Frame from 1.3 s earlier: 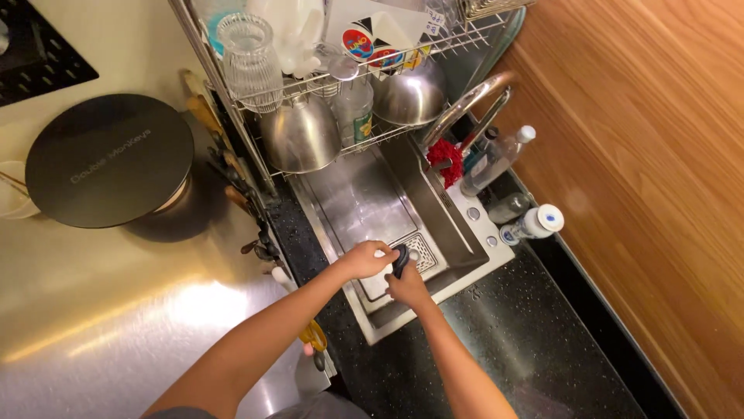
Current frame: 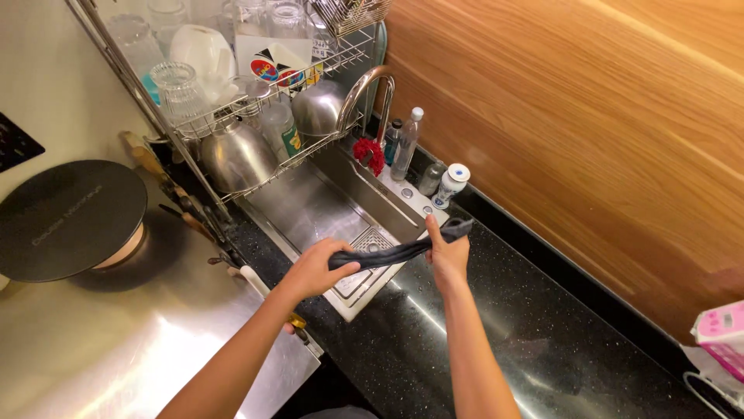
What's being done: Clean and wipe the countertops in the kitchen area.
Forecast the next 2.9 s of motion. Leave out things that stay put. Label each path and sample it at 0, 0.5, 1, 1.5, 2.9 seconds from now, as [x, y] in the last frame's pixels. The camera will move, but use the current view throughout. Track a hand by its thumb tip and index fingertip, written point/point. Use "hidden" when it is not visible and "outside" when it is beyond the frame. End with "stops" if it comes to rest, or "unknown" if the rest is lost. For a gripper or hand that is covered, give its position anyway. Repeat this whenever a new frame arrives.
dark grey cleaning cloth: [398, 251] [397, 233] [392, 262] [370, 204] [361, 82]
left hand: [356, 268]/[349, 254] [387, 269]/[391, 258] [366, 256]/[361, 255] [356, 188]/[363, 186] [349, 98]/[342, 82]
right hand: [428, 217]/[437, 231] [377, 229]/[397, 219] [411, 230]/[423, 233] [415, 160]/[406, 160] [387, 51]/[393, 52]

